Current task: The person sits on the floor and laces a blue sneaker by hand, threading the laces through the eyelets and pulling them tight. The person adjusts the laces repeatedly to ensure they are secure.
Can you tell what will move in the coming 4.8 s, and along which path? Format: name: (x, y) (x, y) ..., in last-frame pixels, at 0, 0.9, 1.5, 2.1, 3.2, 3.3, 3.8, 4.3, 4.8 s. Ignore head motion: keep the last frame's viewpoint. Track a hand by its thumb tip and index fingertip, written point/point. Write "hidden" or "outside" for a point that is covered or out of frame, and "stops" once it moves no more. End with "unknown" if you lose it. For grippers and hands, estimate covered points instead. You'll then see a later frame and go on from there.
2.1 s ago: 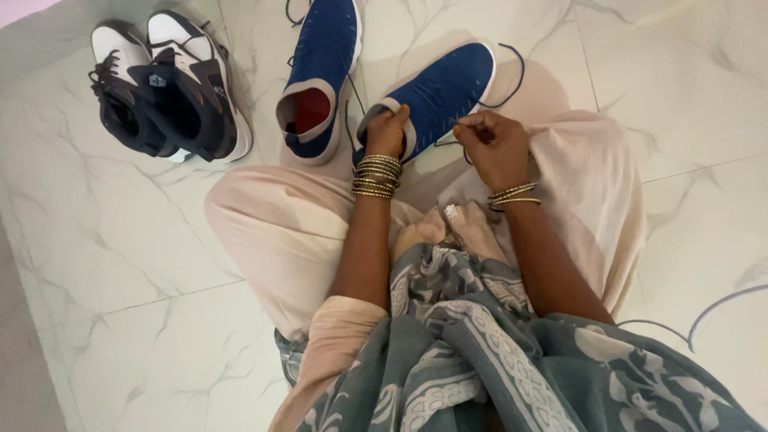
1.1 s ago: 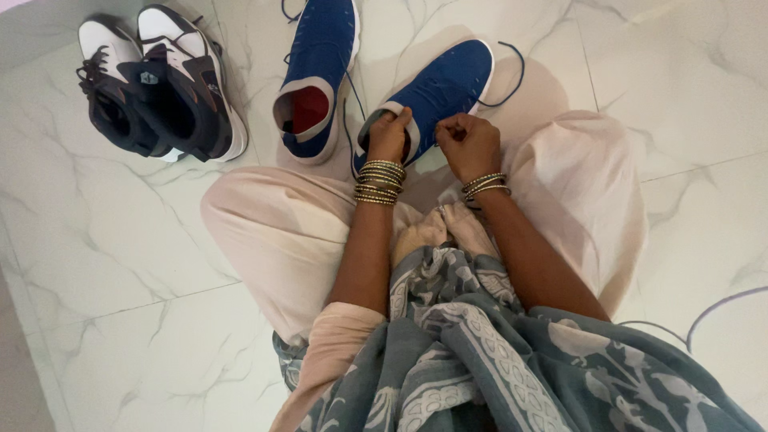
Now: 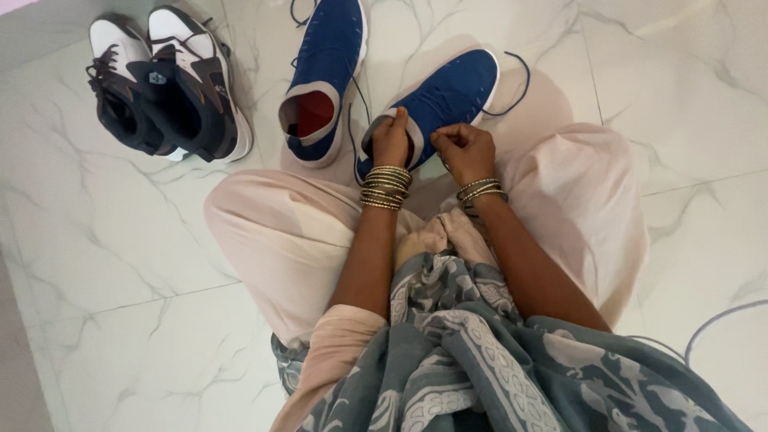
dark blue shoelace: (442, 151) (441, 160) (434, 161) (430, 162) (470, 63) (477, 47) (479, 115) (478, 132) (471, 139)
left hand: (402, 107)/(408, 130) (406, 110)/(412, 127) (413, 111)/(414, 128) (407, 108)/(409, 124) (414, 108)/(412, 121) (417, 108)/(406, 118) (414, 108)/(413, 120) (406, 102)/(407, 122) (423, 111)/(424, 104)
right hand: (434, 135)/(436, 136) (437, 140)/(441, 134) (432, 138)/(434, 138) (449, 121)/(436, 128) unknown

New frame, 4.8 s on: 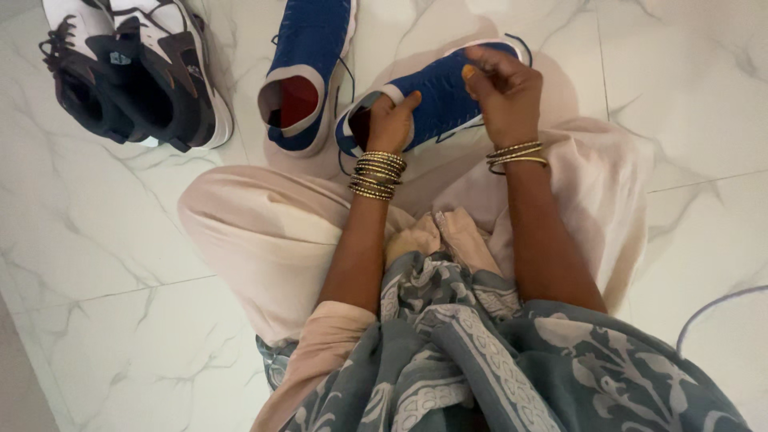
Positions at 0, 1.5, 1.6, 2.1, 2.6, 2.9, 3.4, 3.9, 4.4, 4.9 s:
blue sneaker: (430, 98) (436, 107) (436, 108) (438, 111) (440, 113) (437, 109) (438, 105) (436, 92) stops
dark blue shoelace: (468, 125) (449, 142) (447, 142) (454, 145) (456, 148) (454, 144) (457, 145) (516, 120) (468, 123) (450, 138)
left hand: (418, 95)/(419, 88) (431, 109)/(433, 105) (433, 108)/(431, 107) (427, 89)/(422, 111) (433, 93)/(435, 91) (425, 85)/(428, 99) (418, 76)/(414, 104) (399, 75)/(409, 84) (404, 72)/(409, 95) (409, 74)/(407, 106)
right hand: (467, 70)/(469, 55) (450, 93)/(449, 89) (449, 95)/(447, 91) (450, 91)/(446, 88) (445, 88)/(440, 83) (443, 81)/(441, 71) (456, 59)/(457, 56) (648, 96)/(654, 90) (473, 71)/(477, 57) (458, 79)/(460, 66)

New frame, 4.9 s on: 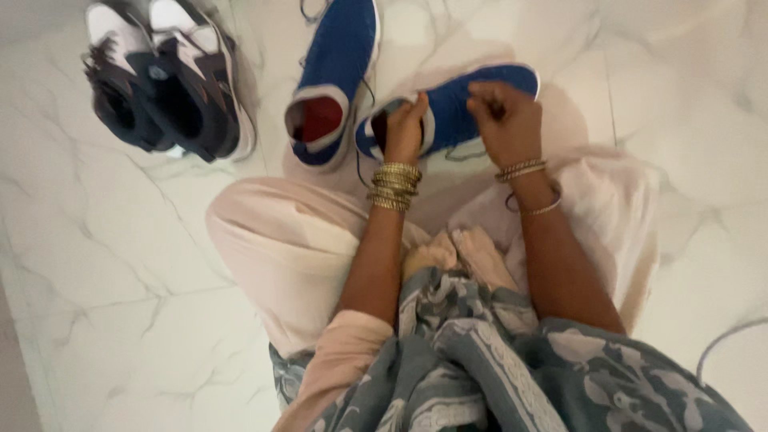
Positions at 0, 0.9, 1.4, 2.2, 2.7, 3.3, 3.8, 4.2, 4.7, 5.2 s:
left hand: (423, 93)/(420, 123) (435, 107)/(436, 114) (437, 108)/(438, 112) (440, 106)/(442, 101) (441, 104)/(444, 100) (444, 104)/(447, 100) (442, 105)/(447, 99) (446, 106)/(444, 117) (421, 101)/(415, 113) (428, 113)/(434, 110)
right hand: (472, 99)/(475, 87) (460, 101)/(457, 96) (458, 102)/(456, 93) (464, 99)/(459, 93) (464, 93)/(464, 88) (461, 93)/(455, 87) (460, 99)/(458, 93) (458, 99)/(456, 95) (465, 98)/(461, 88) (455, 104)/(447, 101)

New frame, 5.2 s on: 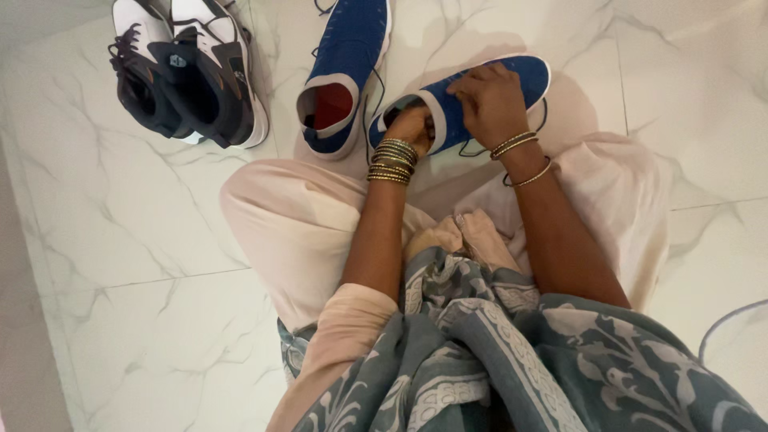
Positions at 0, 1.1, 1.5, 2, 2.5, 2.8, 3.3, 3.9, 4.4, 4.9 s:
blue sneaker: (454, 106) (460, 106) (463, 110) (459, 106) (461, 110) (461, 110) (464, 112) stops
dark blue shoelace: (473, 152) (469, 142) (468, 146) (462, 148) (461, 150) (461, 150) (461, 151) (462, 151) (477, 144) (484, 135)
left hand: (435, 104)/(441, 102) (423, 135)/(423, 125) (426, 126)/(422, 118) (430, 116)/(426, 115) (436, 120)/(429, 112) (439, 116)/(428, 110) (440, 117)/(428, 115) (433, 129)/(432, 121) (440, 128)/(433, 115) (430, 128)/(429, 117)
right hand: (462, 92)/(454, 89) (459, 149)/(456, 138) (460, 154)/(458, 142) (448, 160)/(455, 145) (450, 159)/(457, 148) (448, 160)/(455, 148) (450, 157)/(458, 150) (449, 157)/(456, 157) (464, 152)/(476, 143) (475, 138)/(477, 132)

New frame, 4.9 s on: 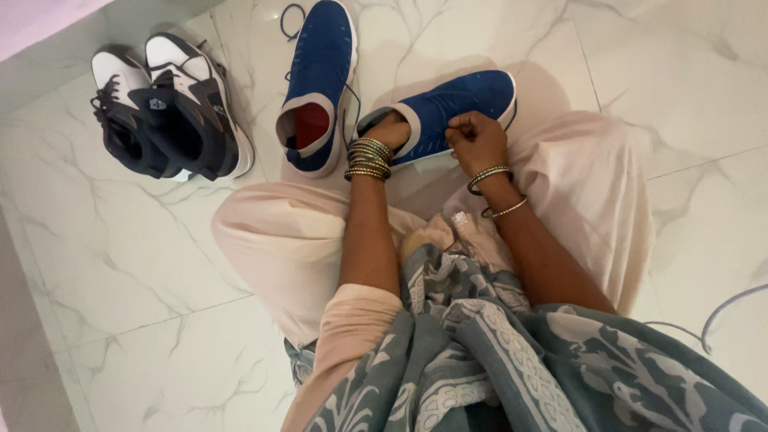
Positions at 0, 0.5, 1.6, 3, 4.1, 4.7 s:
blue sneaker: (437, 114) (438, 115) (436, 118) (426, 106) stops
dark blue shoelace: (458, 127) (455, 130) (448, 137) (441, 211) (473, 160) (503, 86)
left hand: (407, 129)/(406, 119) (409, 125)/(408, 117) (414, 129)/(411, 120) (388, 106)/(396, 103) (395, 93)/(403, 104) (404, 94)/(404, 114)
right hand: (450, 131)/(451, 125) (444, 137)/(449, 129) (439, 141)/(444, 132) (456, 302)/(451, 288) (478, 113)/(467, 110) (598, 121)/(595, 74)

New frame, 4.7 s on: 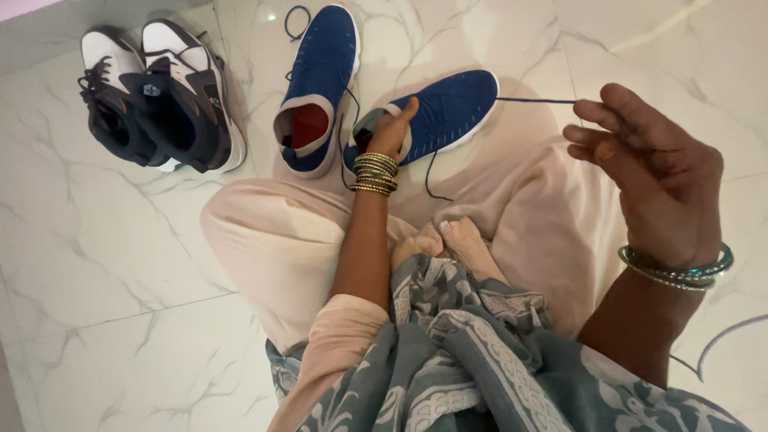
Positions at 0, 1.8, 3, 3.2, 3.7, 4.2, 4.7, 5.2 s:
blue sneaker: (427, 118) (431, 120) (424, 106) (429, 110) (435, 109) (408, 89) (427, 90) (422, 88)
dark blue shoelace: (523, 100) (477, 145) (470, 130) (469, 136) (472, 132) (448, 124) (459, 124) (492, 120)
left hand: (412, 102)/(410, 122) (410, 100)/(408, 123) (397, 93)/(394, 116) (407, 99)/(403, 105) (413, 103)/(422, 104) (376, 94)/(392, 93) (393, 90)/(407, 92) (387, 88)/(405, 88)
right hand: (610, 140)/(611, 96) (493, 87)/(492, 102) (484, 122)/(482, 114) (472, 125)/(472, 118) (463, 125)/(465, 122) (451, 165)/(452, 164) (474, 117)/(474, 115) (544, 84)/(547, 84)

